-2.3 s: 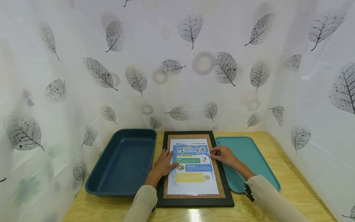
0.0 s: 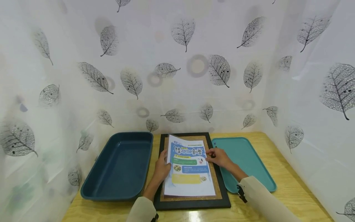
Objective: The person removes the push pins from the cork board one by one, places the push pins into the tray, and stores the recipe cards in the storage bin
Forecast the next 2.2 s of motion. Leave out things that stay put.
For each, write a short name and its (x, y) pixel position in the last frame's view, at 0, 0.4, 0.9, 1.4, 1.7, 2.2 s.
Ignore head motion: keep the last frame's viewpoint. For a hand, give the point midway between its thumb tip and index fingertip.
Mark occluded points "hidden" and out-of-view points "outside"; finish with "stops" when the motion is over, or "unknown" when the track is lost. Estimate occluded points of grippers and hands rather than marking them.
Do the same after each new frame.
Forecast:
colorful recipe card: (188, 166) (185, 161) (167, 150) (135, 149) (123, 154) hidden
left hand: (167, 157) (163, 151) (144, 140) (113, 142) (102, 147) unknown

